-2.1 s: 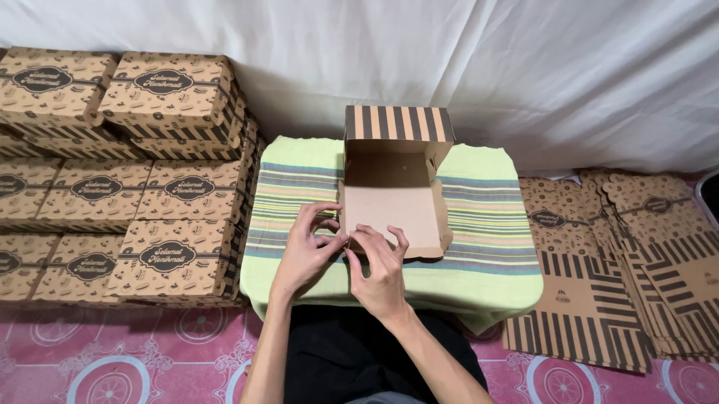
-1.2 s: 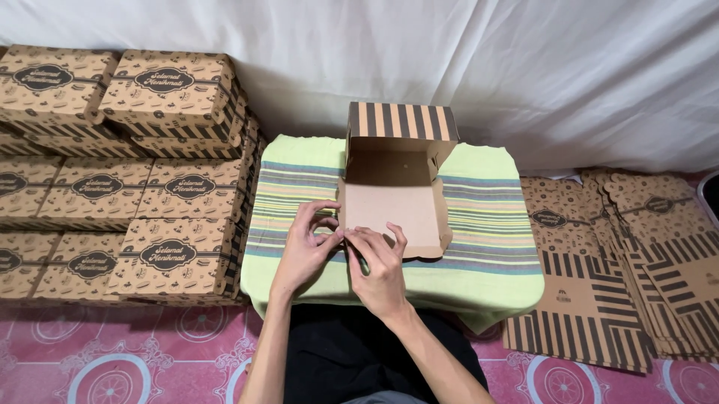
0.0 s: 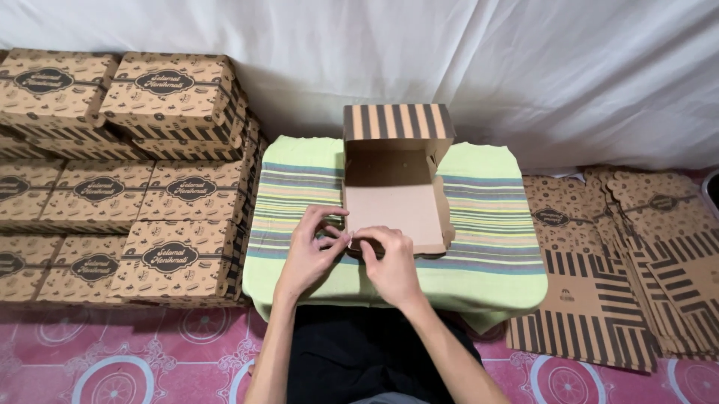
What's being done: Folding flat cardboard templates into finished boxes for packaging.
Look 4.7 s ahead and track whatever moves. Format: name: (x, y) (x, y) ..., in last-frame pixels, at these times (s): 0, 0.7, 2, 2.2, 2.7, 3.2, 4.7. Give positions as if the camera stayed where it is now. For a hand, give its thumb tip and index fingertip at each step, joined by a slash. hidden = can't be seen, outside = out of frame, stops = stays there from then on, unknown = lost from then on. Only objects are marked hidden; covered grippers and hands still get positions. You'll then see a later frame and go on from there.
left hand: (351, 236)/(348, 212) (353, 235)/(351, 231) (342, 231)/(344, 235) (367, 237)/(364, 228) (434, 251)/(433, 240) stops
right hand: (365, 244)/(352, 240) (362, 241)/(352, 233) (448, 239)/(446, 227) (446, 246)/(444, 232) (444, 248)/(435, 239) (439, 249)/(438, 239) (436, 248)/(437, 237)

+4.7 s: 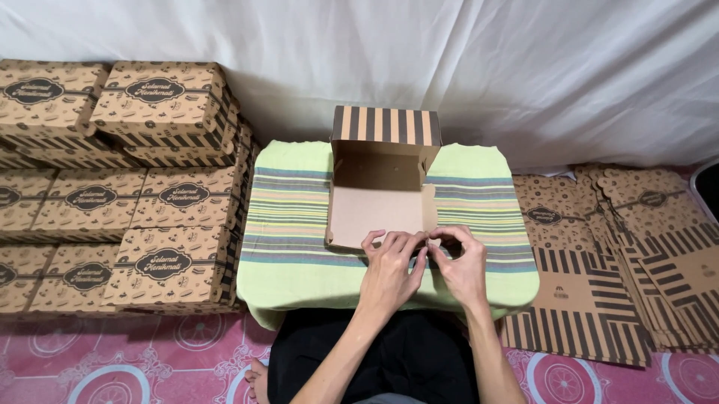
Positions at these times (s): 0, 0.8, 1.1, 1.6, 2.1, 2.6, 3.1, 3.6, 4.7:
left hand: (424, 250)/(428, 236) (428, 251)/(426, 239) (429, 250)/(429, 240) (432, 250)/(433, 240) (430, 250)/(430, 241) (429, 250)/(427, 244) (425, 245)/(425, 251) (421, 243)/(423, 249) (425, 240)/(427, 245)

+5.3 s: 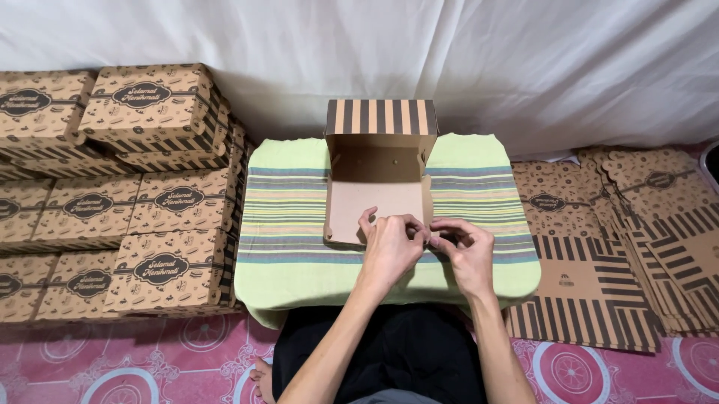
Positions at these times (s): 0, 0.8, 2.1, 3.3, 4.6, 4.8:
left hand: (422, 234)/(423, 237) (417, 237)/(416, 241) (411, 235)/(413, 240) (340, 225)/(331, 199) (421, 237)/(425, 237) (416, 234)/(425, 240)

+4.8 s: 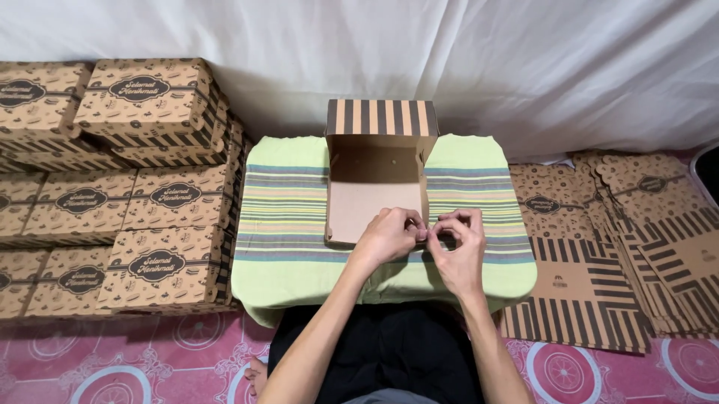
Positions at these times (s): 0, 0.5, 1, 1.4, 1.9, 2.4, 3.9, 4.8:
printed brown cardboard box with striped sides: (379, 175) (379, 176) (381, 175) (386, 176) (396, 160) (419, 161) (393, 166) (385, 182)
left hand: (414, 233)/(423, 239) (413, 233)/(421, 237) (408, 224)/(413, 216) (341, 242)/(324, 202) (384, 228)/(380, 211) (319, 183)/(306, 165) (344, 208)/(324, 171) (342, 210)/(317, 171)
right hand: (429, 233)/(435, 237) (431, 231)/(441, 232) (429, 233)/(442, 245) (438, 225)/(444, 238) (417, 240)/(426, 204) (460, 221)/(514, 192) (460, 163)/(445, 104) (434, 225)/(423, 187)

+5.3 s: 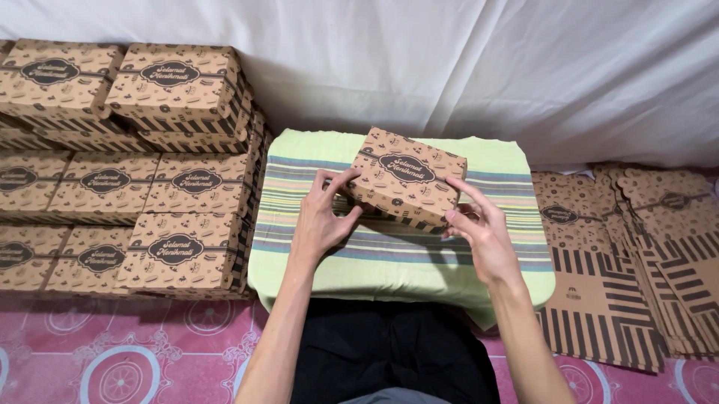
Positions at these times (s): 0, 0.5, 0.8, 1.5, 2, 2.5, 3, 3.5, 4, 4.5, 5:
printed brown cardboard box with striped sides: (407, 180) (408, 181) (409, 180) (409, 182) (412, 193) (407, 191) (409, 198) (426, 177) (347, 178) outside (54, 260)
left hand: (357, 208)/(361, 172) (359, 209)/(362, 177) (361, 208)/(364, 175) (380, 218)/(360, 179) (390, 206)/(379, 185) (428, 167)/(427, 143) (379, 156)/(388, 145) (409, 229)/(381, 195) (370, 230)/(325, 205) (5, 278)/outside (64, 282)/(29, 279)
right hand: (446, 213)/(448, 174) (444, 215)/(448, 178) (446, 214)/(451, 176) (441, 214)/(452, 175) (454, 201)/(459, 156) (454, 199)/(459, 158) (448, 203)/(457, 158) (464, 193)/(475, 156) (463, 197)/(467, 158) (433, 210)/(425, 194) (429, 211)/(424, 198)

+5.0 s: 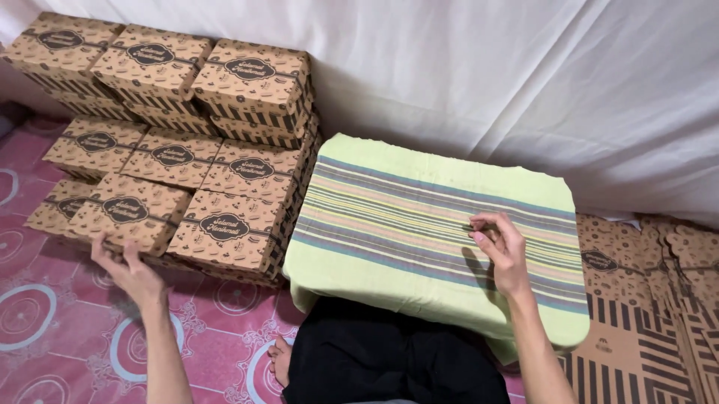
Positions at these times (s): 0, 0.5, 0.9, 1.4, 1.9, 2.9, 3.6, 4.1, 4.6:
printed brown cardboard box with striped sides: (128, 218) (131, 216) (131, 216) (131, 216) (136, 214) (180, 211) stops
left hand: (131, 239)/(104, 231) (127, 245)/(99, 239) (195, 241)/(159, 238) (140, 236)/(109, 228) (156, 223)/(138, 221) (377, 196)/(370, 174) (379, 183)/(370, 164) stops
right hand: (474, 234)/(470, 221) (471, 236)/(470, 223) (471, 235)/(471, 223) (471, 236)/(471, 223) (472, 236)/(471, 224) (477, 226)/(498, 205) (480, 205)/(490, 182) (633, 266)/(641, 252) (552, 333)/(575, 317)

